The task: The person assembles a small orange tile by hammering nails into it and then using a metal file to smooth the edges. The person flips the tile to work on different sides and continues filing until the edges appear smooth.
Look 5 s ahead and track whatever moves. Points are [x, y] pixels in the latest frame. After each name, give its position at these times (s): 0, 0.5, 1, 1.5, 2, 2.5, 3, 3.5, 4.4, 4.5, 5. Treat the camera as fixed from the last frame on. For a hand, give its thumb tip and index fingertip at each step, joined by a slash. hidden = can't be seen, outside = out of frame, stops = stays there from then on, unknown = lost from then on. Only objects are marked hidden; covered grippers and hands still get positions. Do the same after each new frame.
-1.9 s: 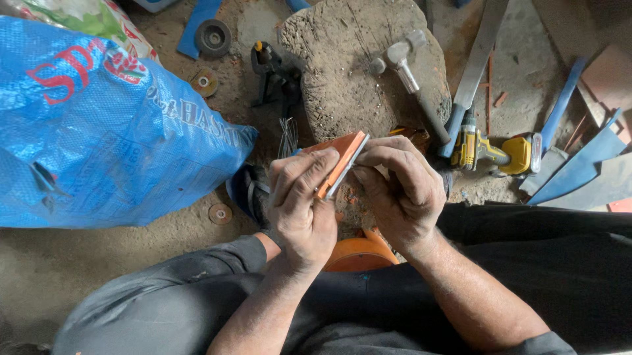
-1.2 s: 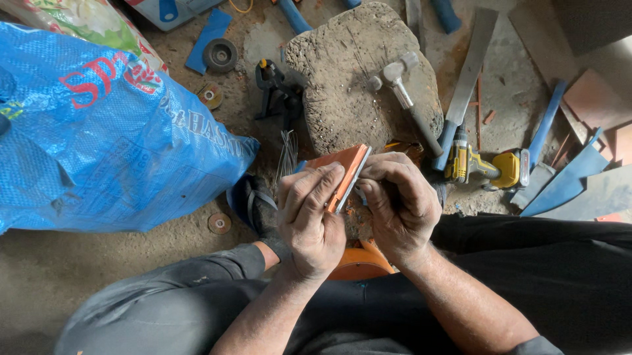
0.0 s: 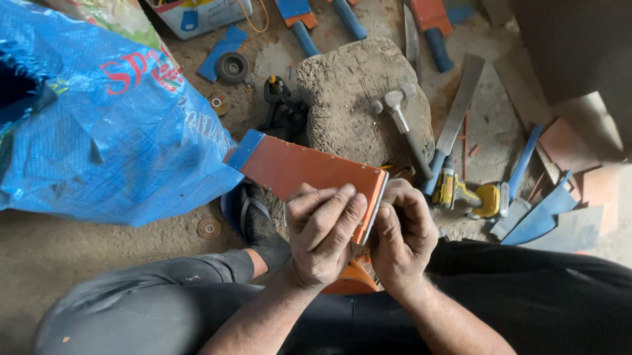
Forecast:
orange and black tile with blue band: [306, 176] [300, 177] [330, 185] [327, 188] [312, 209] [312, 192] [310, 187] [312, 190] [314, 193] [315, 188] [312, 193]
ball-peen hammer: [408, 134] [408, 134] [408, 134] [400, 136] [395, 139] [349, 184] [353, 184] [345, 181] [348, 183] [349, 177] [373, 147]
left hand: [363, 213]/[363, 196] [358, 217]/[358, 190] [346, 201]/[345, 181] [321, 165]/[313, 158] [309, 156]/[299, 147] [307, 152]/[299, 152] [305, 150]/[298, 147] [306, 149]/[301, 146] [308, 149]/[301, 148] [309, 149]/[304, 151] [310, 149]/[302, 145]
right hand: [384, 207]/[381, 201] [386, 201]/[376, 204] [376, 188]/[365, 193] [400, 157]/[415, 146] [389, 161]/[397, 153] [351, 203]/[354, 197] [349, 197]/[352, 191] [346, 192]/[353, 193] [344, 189]/[350, 185] [345, 190]/[353, 187] [368, 165]/[379, 162]

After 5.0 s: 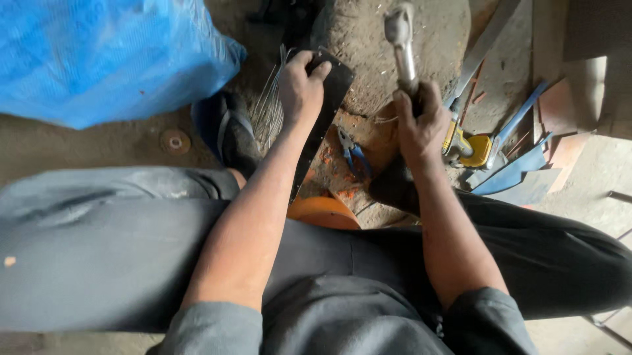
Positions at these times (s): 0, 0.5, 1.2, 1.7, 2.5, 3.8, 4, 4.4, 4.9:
orange and black tile with blue band: [321, 123] [367, 120] [426, 140] [442, 154] [486, 169] [411, 155] [412, 155] [347, 138] [311, 154]
ball-peen hammer: [407, 77] [426, 72] [436, 82] [436, 82] [436, 82] [436, 82] [436, 82] [436, 82] [416, 88]
left hand: [328, 67]/[319, 61] [374, 81]/[379, 58] [423, 72]/[421, 51] [487, 200]/[498, 164] [480, 267]/[491, 228] [498, 134]/[506, 106] [495, 112]/[499, 84] [352, 58]/[347, 51] [326, 83]/[313, 64]
right hand: [396, 98]/[406, 98] [415, 97]/[439, 85] [450, 162]/[432, 125] [436, 151]/[441, 135] [462, 160]/[477, 146] [396, 154]/[391, 129] [404, 155]/[398, 128] [399, 113]/[407, 100] [404, 104]/[416, 95]

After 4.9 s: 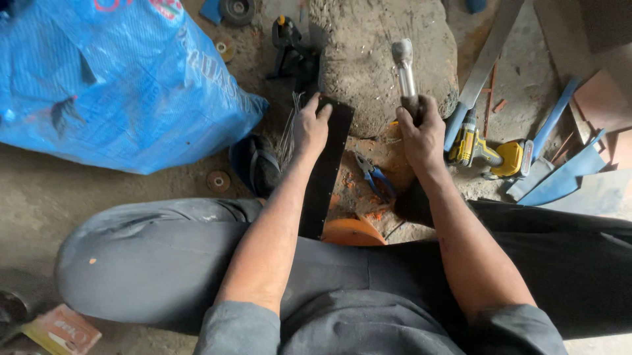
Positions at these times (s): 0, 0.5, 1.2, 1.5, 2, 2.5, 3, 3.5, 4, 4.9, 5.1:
orange and black tile with blue band: [325, 168] [328, 163] [329, 156] [345, 137] [420, 119] [460, 151] [459, 153] [448, 160] [402, 127] [329, 159] [328, 160]
ball-peen hammer: [409, 95] [371, 133] [389, 104] [401, 90] [455, 85] [455, 85] [455, 85] [455, 85] [455, 85] [384, 128] [382, 129]
left hand: [329, 103]/[317, 89] [333, 103]/[322, 86] [333, 102]/[322, 87] [356, 105]/[359, 96] [428, 137]/[443, 109] [457, 205]/[484, 156] [463, 217]/[498, 165] [462, 221]/[516, 114] [414, 116]/[407, 86] [334, 104]/[320, 91] [333, 108]/[320, 96]
right hand: [400, 111]/[411, 101] [369, 142]/[375, 135] [387, 116]/[394, 111] [403, 101]/[416, 86] [413, 125]/[408, 107] [464, 143]/[447, 107] [463, 129]/[449, 93] [447, 133]/[433, 98] [419, 124]/[419, 104] [377, 134]/[382, 132] [374, 136]/[384, 126]

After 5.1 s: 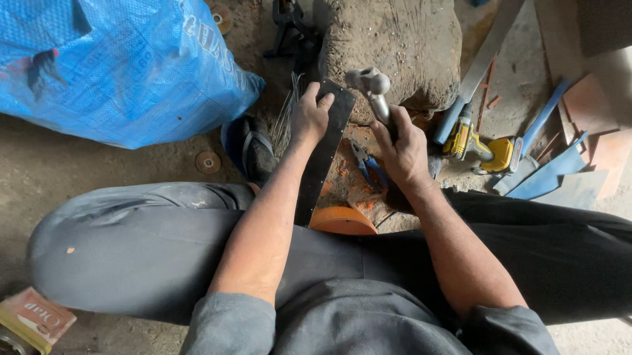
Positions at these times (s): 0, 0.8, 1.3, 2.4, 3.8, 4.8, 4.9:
orange and black tile with blue band: [323, 151] [322, 150] [323, 148] [329, 153] [395, 167] [407, 128] [406, 125]
ball-peen hammer: [383, 116] [384, 117] [376, 122] [404, 79] [479, 83] stops
left hand: [330, 96]/[317, 84] [328, 97]/[317, 87] [332, 94]/[324, 85] [339, 98]/[341, 94] [405, 102]/[442, 126] [387, 61]/[419, 52] [380, 60]/[409, 54]
right hand: [373, 124]/[384, 115] [376, 128]/[387, 116] [369, 129]/[375, 120] [399, 96]/[410, 76] [392, 155]/[375, 148] [421, 136]/[409, 140] [422, 137]/[411, 140]

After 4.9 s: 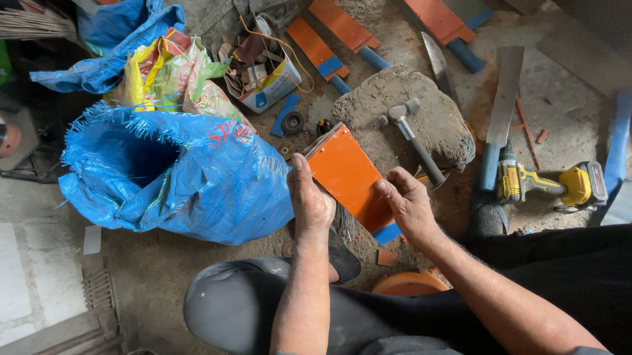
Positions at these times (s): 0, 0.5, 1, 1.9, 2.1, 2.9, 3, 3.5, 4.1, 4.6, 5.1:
orange and black tile with blue band: [352, 182] [356, 197] [355, 131] [346, 141] [337, 147] [346, 156] [342, 149] [344, 149] [353, 151] [350, 152] [353, 157]
long metal blade with blue handle: [501, 113] [501, 113] [484, 106] [499, 60] [415, 96] [308, 112] [318, 108] [328, 110] [310, 118] [304, 115] [320, 116]
left hand: [293, 158]/[324, 145] [328, 211]/[341, 140] [355, 175]/[307, 107] [362, 177]/[315, 118] [355, 178]/[306, 121] [359, 180]/[309, 129] [357, 180]/[308, 129] [361, 181]/[309, 128] [365, 181]/[314, 129] [365, 182]/[317, 134] [368, 189]/[322, 137]
right hand: [378, 186]/[382, 190] [379, 186]/[382, 186] [469, 147]/[480, 135] [467, 119]/[473, 109] [415, 188]/[416, 178] [384, 207]/[377, 192] [390, 204]/[383, 192] [397, 204]/[391, 190] [388, 205]/[386, 191] [387, 202]/[385, 185] [390, 202]/[383, 190]

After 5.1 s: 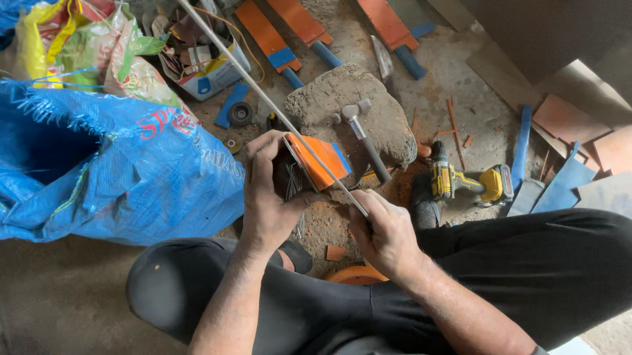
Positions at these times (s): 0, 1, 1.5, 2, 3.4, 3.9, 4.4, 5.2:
orange and black tile with blue band: [318, 161] [325, 160] [327, 160] [327, 160] [326, 157] [340, 148] [322, 137] [309, 138]
long metal blade with blue handle: [276, 112] [273, 114] [272, 116] [270, 116] [404, 144] [399, 155] [399, 161] [384, 155]
left hand: [333, 195]/[285, 137] [339, 199]/[301, 143] [339, 199]/[300, 140] [340, 195]/[300, 142] [317, 194]/[288, 131] [328, 159]/[306, 149] [298, 149]/[282, 133] [262, 142]/[260, 144]
right hand: [354, 210]/[348, 197] [349, 210]/[345, 194] [349, 210]/[346, 195] [351, 213]/[349, 194] [398, 188]/[395, 186] [396, 198]/[393, 196] [395, 200]/[393, 199] [386, 205]/[385, 211]

